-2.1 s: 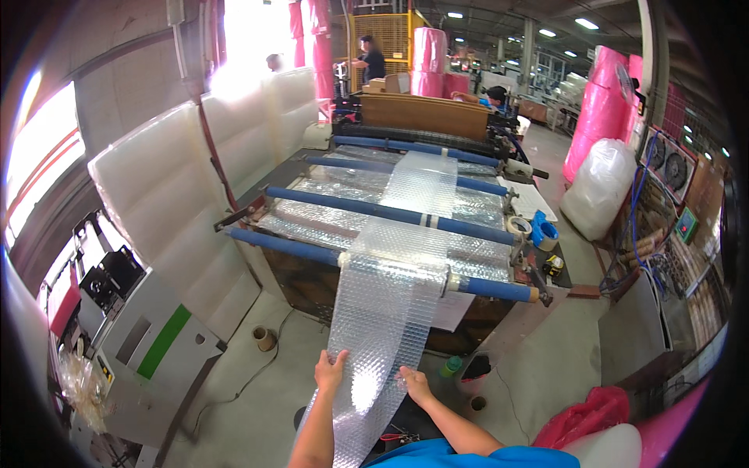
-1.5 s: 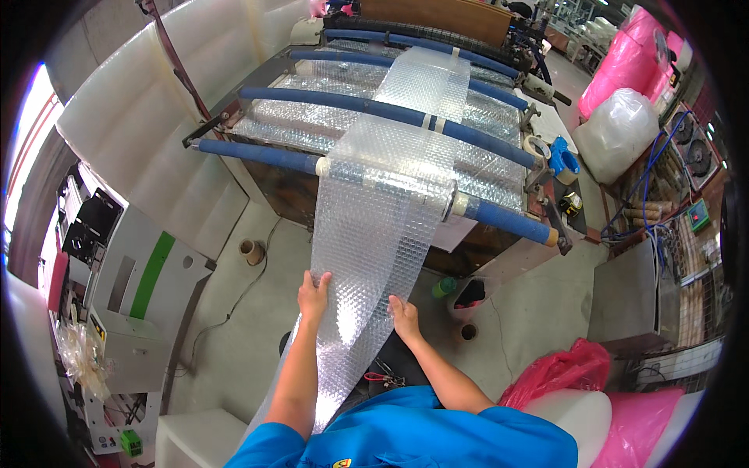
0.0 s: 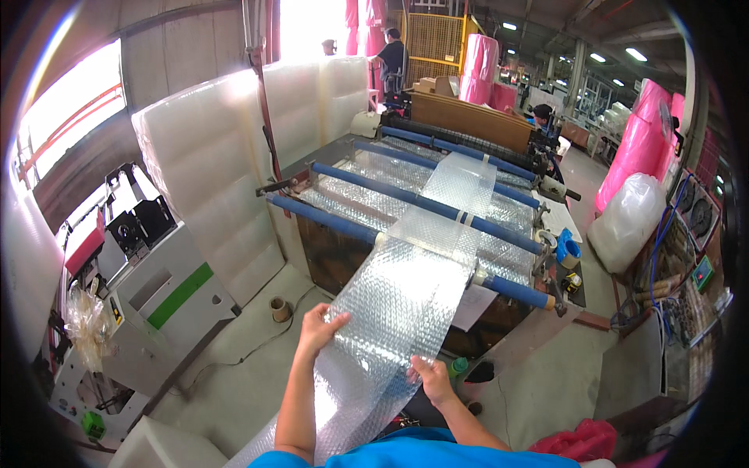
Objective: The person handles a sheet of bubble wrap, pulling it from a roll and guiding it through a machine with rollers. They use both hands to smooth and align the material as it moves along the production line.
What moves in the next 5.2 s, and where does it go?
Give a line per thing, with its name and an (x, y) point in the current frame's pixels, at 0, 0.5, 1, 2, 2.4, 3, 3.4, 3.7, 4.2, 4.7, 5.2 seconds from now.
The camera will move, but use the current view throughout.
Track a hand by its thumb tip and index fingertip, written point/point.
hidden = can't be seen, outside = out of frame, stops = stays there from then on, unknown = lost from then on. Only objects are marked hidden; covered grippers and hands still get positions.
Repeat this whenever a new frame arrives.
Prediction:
clear bubble wrap sheet: (389, 322) (394, 320) (395, 323) (398, 313) (403, 305) (387, 331) (397, 325) (397, 323) (397, 323) (393, 322) (404, 313)
left hand: (349, 317)/(337, 315) (365, 319)/(353, 318) (366, 320)/(355, 321) (370, 302)/(361, 303) (383, 278)/(365, 276) (339, 304)/(330, 307) (350, 316)/(346, 320) (357, 312)/(354, 314) (357, 315)/(354, 317) (354, 318)/(352, 321) (378, 265)/(368, 266)
right hand: (413, 360)/(408, 371) (418, 345)/(414, 353) (418, 346)/(414, 355) (424, 331)/(420, 340) (443, 294)/(440, 300) (423, 348)/(415, 359) (419, 353)/(415, 361) (422, 343)/(417, 350) (422, 343)/(416, 351) (419, 347)/(414, 355) (448, 297)/(440, 306)

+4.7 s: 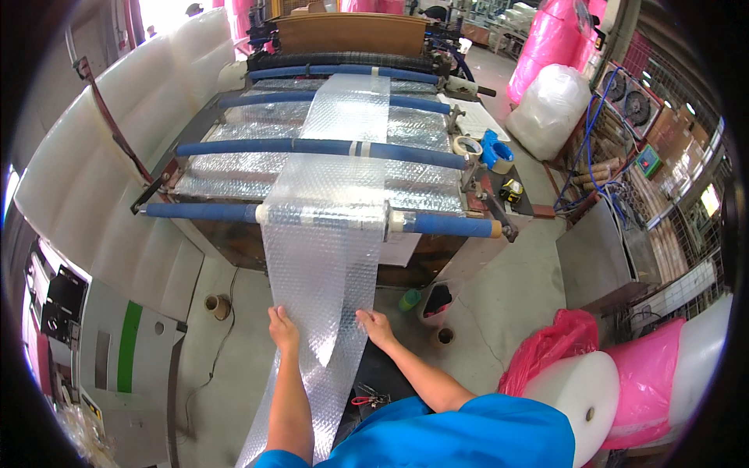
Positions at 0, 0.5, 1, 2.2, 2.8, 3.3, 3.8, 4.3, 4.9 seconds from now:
clear bubble wrap sheet: (321, 292) (325, 286) (315, 321) (333, 297) (321, 298) (320, 282) (316, 297) (313, 322) (319, 313)
left hand: (279, 305)/(279, 307) (275, 243)/(267, 245) (286, 322)/(262, 318) (298, 304)/(283, 305) (292, 309)/(279, 313) (288, 261)/(273, 263) (294, 310)/(268, 309) (271, 333)/(264, 336) (283, 322)/(274, 327)
right hand: (359, 310)/(358, 318) (368, 252)/(364, 263) (355, 334)/(356, 342) (368, 312)/(367, 320) (358, 319)/(357, 325) (360, 272)/(361, 281) (354, 301)/(357, 309) (355, 328)/(359, 333) (360, 315)/(359, 320)

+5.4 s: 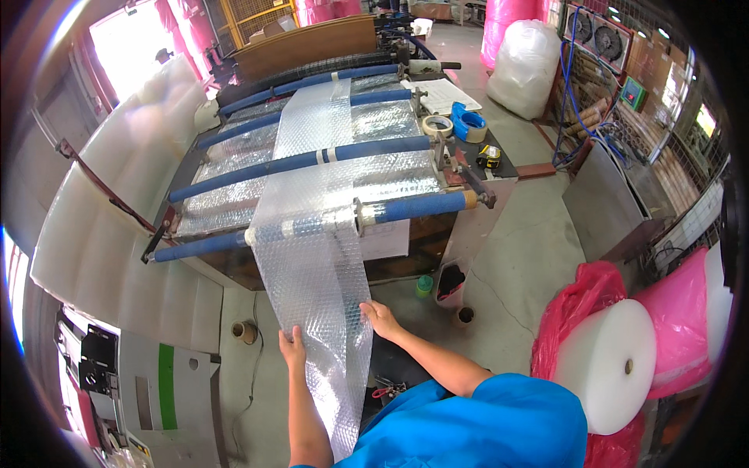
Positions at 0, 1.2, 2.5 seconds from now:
left hand: (295, 327)/(289, 329) (296, 303)/(282, 306) (294, 313)/(288, 315)
right hand: (363, 305)/(363, 312) (352, 287)/(357, 294) (360, 292)/(364, 297)

